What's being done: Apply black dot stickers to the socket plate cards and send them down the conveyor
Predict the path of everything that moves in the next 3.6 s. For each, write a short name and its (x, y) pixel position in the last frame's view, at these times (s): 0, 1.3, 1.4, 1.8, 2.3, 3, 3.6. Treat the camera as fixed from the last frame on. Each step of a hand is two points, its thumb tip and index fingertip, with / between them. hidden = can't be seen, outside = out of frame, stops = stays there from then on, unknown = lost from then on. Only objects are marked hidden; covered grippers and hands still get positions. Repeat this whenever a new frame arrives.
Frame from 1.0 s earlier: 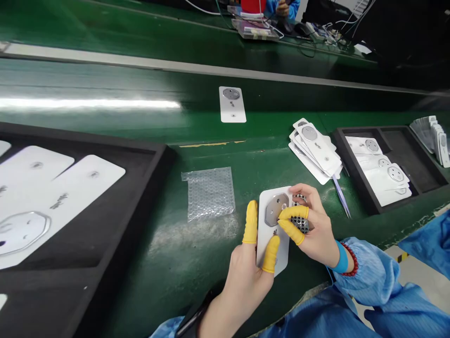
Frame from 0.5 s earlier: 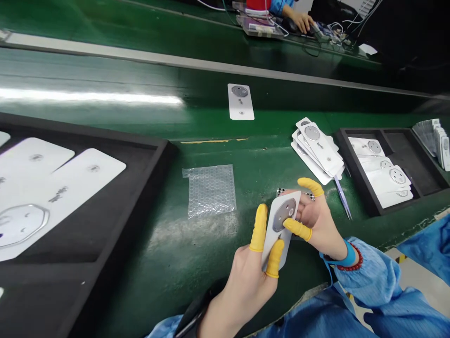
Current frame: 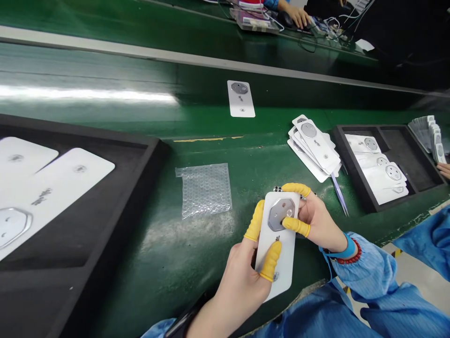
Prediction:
white socket plate card: (277, 242) (265, 247) (265, 247) (265, 247) (265, 247) (263, 229) (270, 239)
clear sheet of black dot stickers: (290, 207) (289, 229) (283, 230) (270, 233) (269, 231) (292, 213) (292, 213)
left hand: (277, 245)/(277, 232) (281, 228)/(279, 235) (281, 226)/(277, 239) (274, 231)/(268, 241) (272, 229)/(264, 239) (262, 236)/(257, 215) (265, 250)/(272, 246)
right hand: (284, 224)/(284, 192) (305, 218)/(297, 208) (300, 219)/(293, 206) (284, 233)/(271, 245) (275, 224)/(270, 232) (292, 208)/(288, 209) (277, 216)/(267, 217)

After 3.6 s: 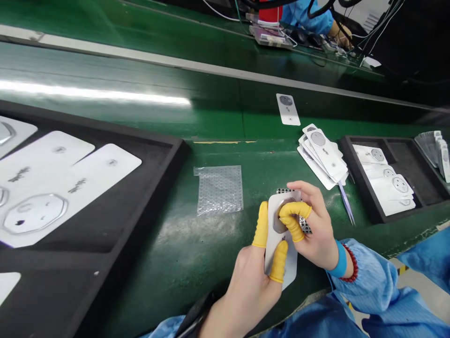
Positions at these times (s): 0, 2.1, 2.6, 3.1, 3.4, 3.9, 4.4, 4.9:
white socket plate card: (282, 239) (396, 190) stops
white socket plate card: (288, 109) (304, 113) (306, 97) (231, 201) (263, 228) (270, 233) (270, 233) (254, 224)
clear sheet of black dot stickers: (299, 214) (299, 214) (299, 214) (298, 216) (297, 223) (292, 233) (288, 231) (292, 238)
right hand: (289, 218)/(281, 218) (307, 114)/(312, 112) (301, 71)/(297, 76) (299, 229)/(298, 215) (315, 224)/(310, 218) (290, 227)/(285, 223) (291, 231)/(285, 239) (283, 230)/(285, 230)

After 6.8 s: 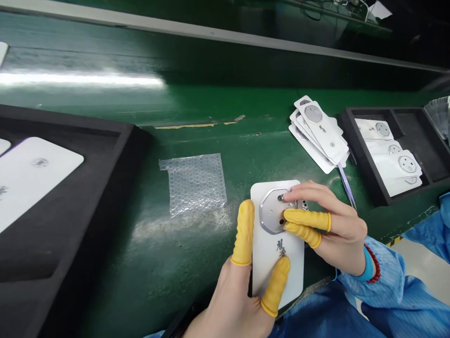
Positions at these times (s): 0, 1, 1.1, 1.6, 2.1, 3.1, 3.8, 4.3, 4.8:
white socket plate card: (278, 242) (272, 234) (223, 212) (265, 235) (265, 235) (282, 238) (288, 248) (401, 164) (411, 164)
clear sheet of black dot stickers: (304, 207) (304, 207) (304, 207) (298, 250) (286, 240) (319, 250) (319, 250) (319, 250) (313, 233)
left hand: (280, 267)/(244, 208) (271, 247)/(214, 195) (241, 221)/(223, 190) (284, 234)/(279, 243) (278, 226)/(275, 233) (271, 258)/(282, 261) (280, 254)/(285, 227) (259, 232)/(255, 204) (266, 224)/(260, 203)
right hand: (291, 226)/(282, 225) (301, 218)/(290, 178) (297, 214)/(295, 188) (307, 221)/(296, 208) (283, 228)/(270, 232) (284, 220)/(284, 222) (285, 222)/(289, 185) (419, 153)/(432, 156) (301, 204)/(297, 206)

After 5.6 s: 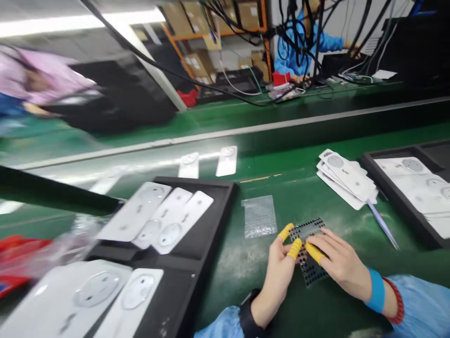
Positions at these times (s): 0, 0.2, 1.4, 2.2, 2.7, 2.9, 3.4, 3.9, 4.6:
white socket plate card: (227, 161) (227, 161) (260, 145) (341, 233) (346, 242) (346, 243) (348, 244) (346, 257) (338, 261)
left hand: (304, 241)/(291, 229) (296, 241)/(284, 228) (262, 148)/(256, 146) (333, 257)/(328, 238) (340, 266)/(329, 242) (343, 271)/(334, 246) (343, 270)/(332, 241) (346, 254)/(345, 252) (335, 260)/(335, 253)
right hand: (317, 254)/(308, 257) (317, 259)/(306, 264) (333, 214)/(331, 215) (344, 222)/(352, 212) (350, 237)/(360, 211) (353, 239)/(365, 213) (349, 239)/(362, 214) (345, 249)/(349, 219) (340, 247)/(343, 219)

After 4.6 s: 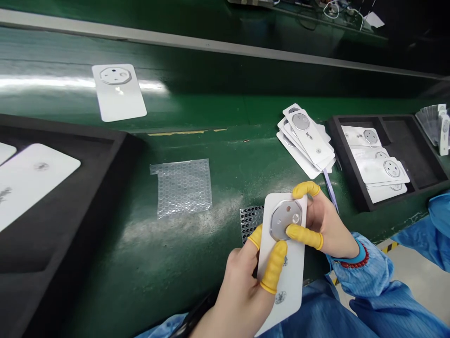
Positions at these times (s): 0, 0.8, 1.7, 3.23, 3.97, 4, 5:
white socket plate card: (281, 258) (274, 261) (202, 219) (256, 253) (254, 256) (254, 256) (257, 257)
clear sheet of black dot stickers: (252, 224) (252, 224) (276, 230) (265, 231) (288, 240) stops
left hand: (279, 250)/(281, 237) (286, 234)/(278, 227) (204, 201)/(198, 185) (259, 222)/(256, 236) (259, 262)/(252, 249) (259, 262)/(252, 249) (255, 251)/(249, 208)
right hand: (287, 241)/(298, 202) (284, 236)/(280, 204) (290, 209)/(288, 210) (263, 224)/(259, 227) (251, 229)/(244, 232) (250, 229)/(243, 233) (246, 232)/(254, 205)

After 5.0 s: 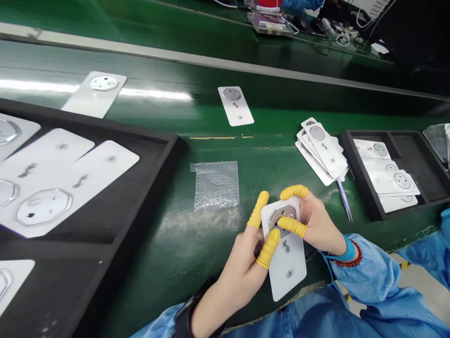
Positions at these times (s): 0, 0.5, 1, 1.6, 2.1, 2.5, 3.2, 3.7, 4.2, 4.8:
white socket plate card: (285, 247) (275, 252) (394, 185) stops
white socket plate card: (236, 105) (236, 105) (236, 105) (236, 105) (236, 105) (236, 105) (271, 108) (266, 96) (312, 221) (300, 220)
clear sheet of black dot stickers: (307, 242) (307, 242) (307, 242) (292, 237) (288, 229) (285, 231) (270, 213) stops
left hand: (283, 241)/(274, 206) (277, 230)/(264, 209) (258, 214)/(258, 201) (287, 229)/(281, 215) (283, 224)/(282, 229) (278, 225)/(270, 228) (270, 108)/(263, 99) (267, 72)/(262, 67) (326, 223)/(305, 201) (298, 229)/(302, 228)
right hand: (280, 222)/(283, 201) (273, 224)/(270, 207) (425, 172)/(432, 172) (297, 224)/(292, 217) (287, 228)/(280, 231) (288, 228)/(280, 234) (284, 223)/(282, 226) (300, 210)/(299, 210) (324, 194)/(323, 195) (308, 213)/(310, 213)

